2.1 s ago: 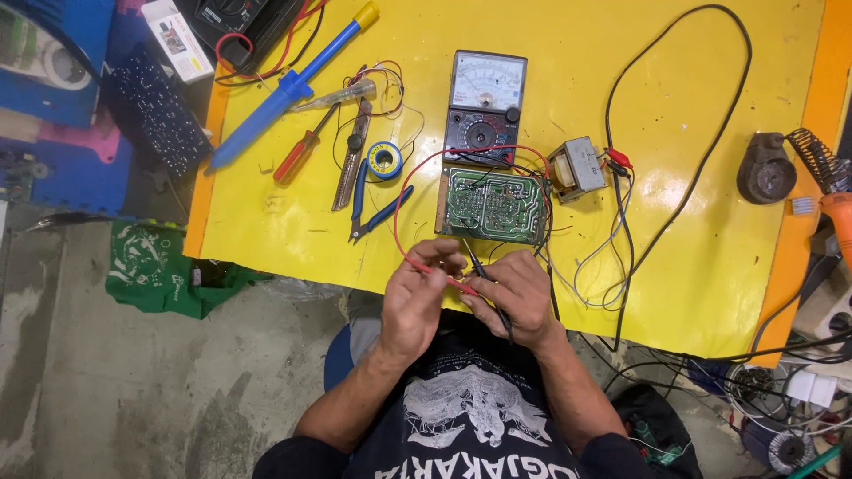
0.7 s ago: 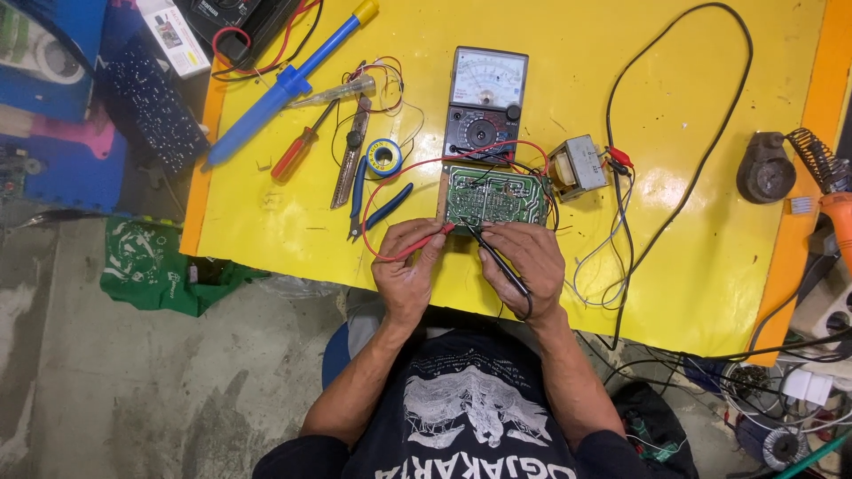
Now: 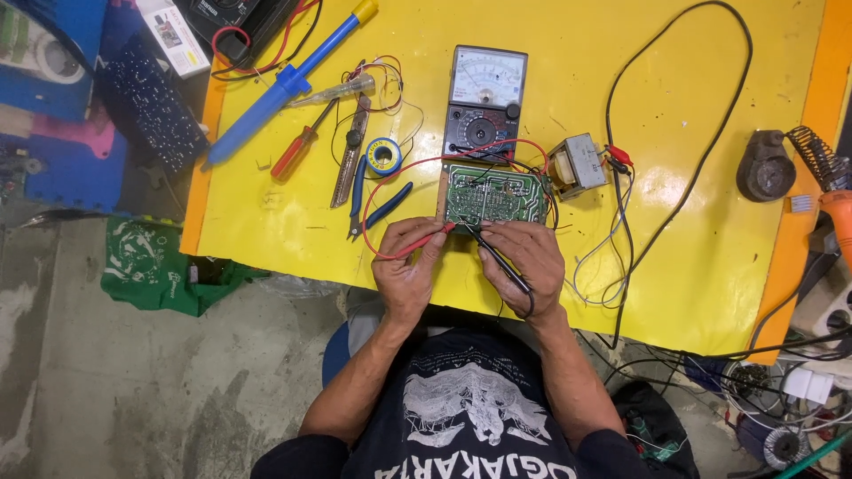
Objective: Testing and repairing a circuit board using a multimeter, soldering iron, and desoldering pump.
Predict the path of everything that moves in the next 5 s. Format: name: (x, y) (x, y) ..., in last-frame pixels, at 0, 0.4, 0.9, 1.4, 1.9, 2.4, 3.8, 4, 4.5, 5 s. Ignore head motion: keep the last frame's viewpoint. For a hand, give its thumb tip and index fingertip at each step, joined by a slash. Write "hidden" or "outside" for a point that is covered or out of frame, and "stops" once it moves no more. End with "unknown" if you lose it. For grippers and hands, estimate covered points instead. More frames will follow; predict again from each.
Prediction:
red multimeter probe: (423, 241) (423, 241) (424, 241) (424, 240) (425, 241) (423, 241) (384, 209) (379, 210) (442, 253) (578, 242)
black multimeter probe: (501, 262) (500, 262) (502, 260) (502, 261) (503, 263) (509, 259) (653, 269) (710, 256) (589, 258) (575, 265)
left hand: (445, 234)/(440, 223) (443, 234)/(440, 224) (443, 234)/(440, 224) (444, 233)/(440, 224) (444, 235)/(440, 224) (446, 234)/(440, 224) (400, 207)/(419, 204) (389, 217)/(414, 221) (464, 261)/(474, 262) (545, 241)/(567, 233)
right hand: (476, 249)/(479, 238) (479, 248)/(480, 239) (478, 248)/(479, 238) (477, 248)/(479, 239) (478, 250)/(480, 239) (483, 245)/(484, 233) (652, 246)/(652, 225) (719, 259)/(717, 222) (560, 245)/(567, 233) (562, 249)/(579, 241)

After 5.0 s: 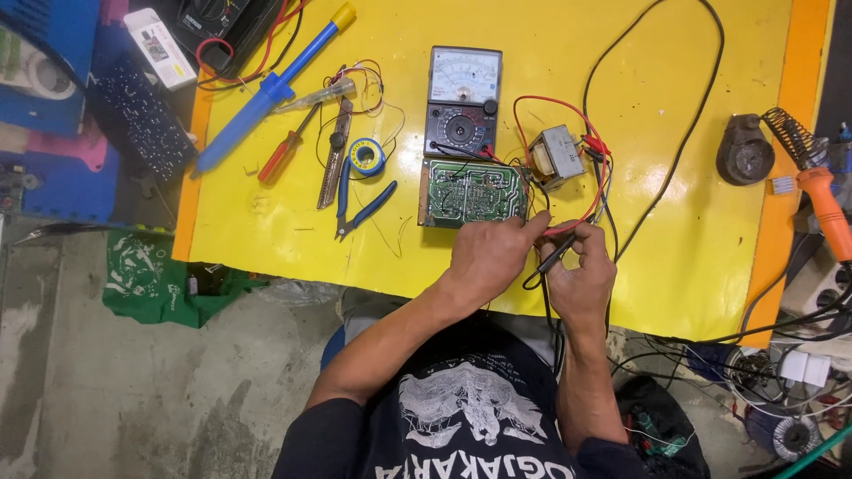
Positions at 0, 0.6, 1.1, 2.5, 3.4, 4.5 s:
red multimeter probe: (556, 230) (544, 223) (396, 233) stops
black multimeter probe: (556, 254) (562, 262) (606, 269) (480, 258) stops
left hand: (525, 231)/(545, 223) (530, 221)/(533, 216) (377, 201)/(427, 187) (432, 221)/(427, 216) stops
right hand: (543, 239)/(559, 230) (548, 246)/(557, 246) (601, 260)/(602, 215) (454, 240)/(453, 228) stops

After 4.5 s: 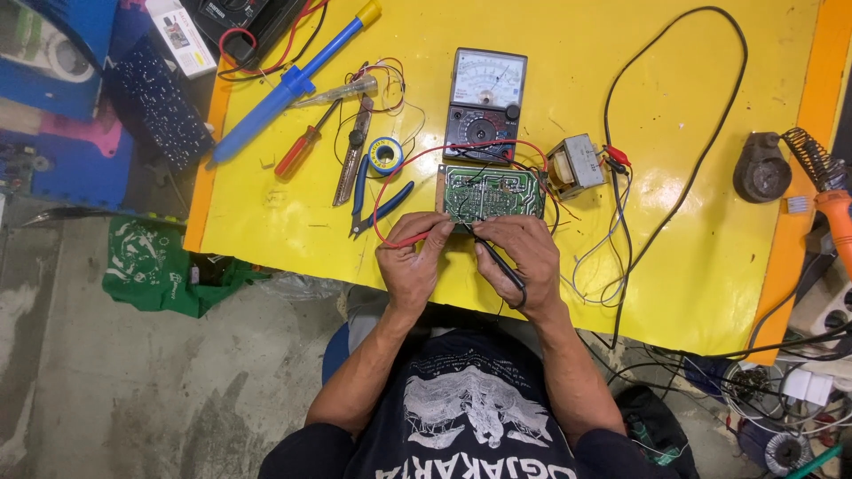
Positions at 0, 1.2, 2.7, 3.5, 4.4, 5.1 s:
red multimeter probe: (417, 238) (417, 235) (437, 256) stops
black multimeter probe: (501, 263) (503, 262) (515, 241) stops
left hand: (453, 223)/(449, 219) (453, 220)/(452, 221) (458, 245)/(453, 236) stops

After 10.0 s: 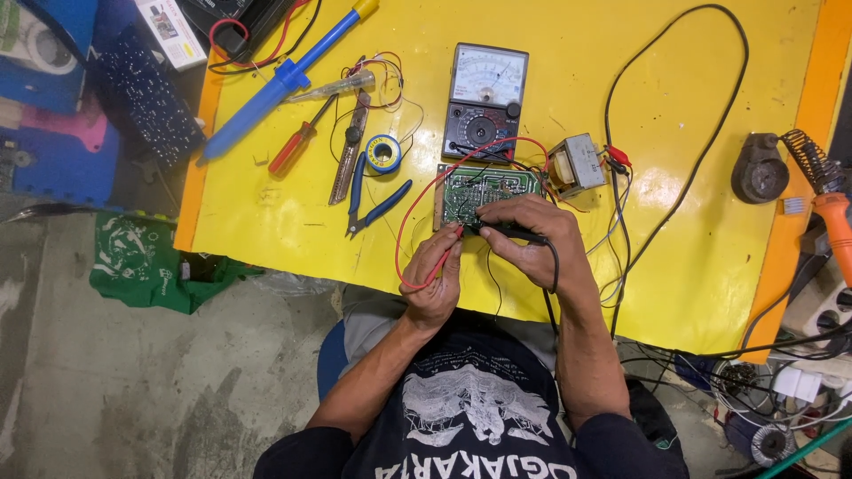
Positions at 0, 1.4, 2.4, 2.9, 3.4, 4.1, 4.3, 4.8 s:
red multimeter probe: (443, 257) (437, 255) (438, 255) (437, 256) (437, 256) (430, 252) (420, 259) (402, 202)
black multimeter probe: (515, 233) (516, 236) (516, 236) (516, 236) (516, 236) (665, 267) (652, 265) (538, 251)
left hand: (459, 245)/(455, 237) (454, 243)/(451, 235) (455, 241)/(451, 235) (454, 241)/(452, 236) (455, 242)/(452, 236) (451, 244)/(448, 236) (439, 251)/(437, 243) (422, 192)/(425, 187)
right hand: (481, 231)/(481, 220) (484, 230)/(484, 222) (482, 230)/(484, 220) (483, 231)/(484, 221) (482, 233)/(483, 223) (652, 245)/(662, 228) (637, 242)/(635, 228) (516, 230)/(528, 210)

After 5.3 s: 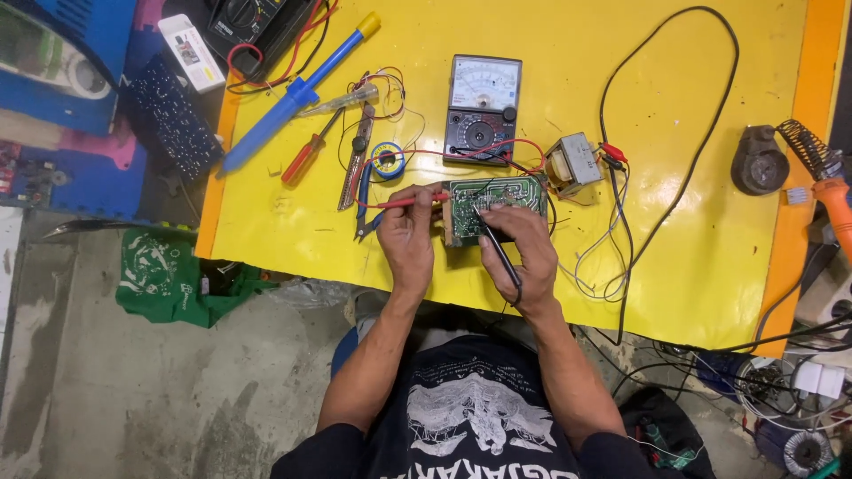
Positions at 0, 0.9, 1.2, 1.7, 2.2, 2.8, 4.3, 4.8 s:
red multimeter probe: (414, 201) (391, 227) (408, 228) (421, 230) (421, 225) (419, 226) (412, 221) (412, 222)
black multimeter probe: (499, 250) (516, 246) (528, 246) (545, 239) (542, 255) (481, 256) (475, 233) (477, 233)
left hand: (427, 194)/(433, 191) (405, 214)/(414, 208) (435, 222)/(427, 209) (445, 233)/(442, 214) (444, 225)/(442, 205) (443, 226)/(440, 204) (433, 211)/(434, 204) (430, 210)/(432, 206)
right hand: (480, 237)/(483, 221) (496, 228)/(502, 212) (507, 224)/(513, 209) (526, 216)/(546, 194) (519, 226)/(528, 212) (456, 238)/(456, 221) (457, 214)/(457, 198) (458, 215)/(457, 199)

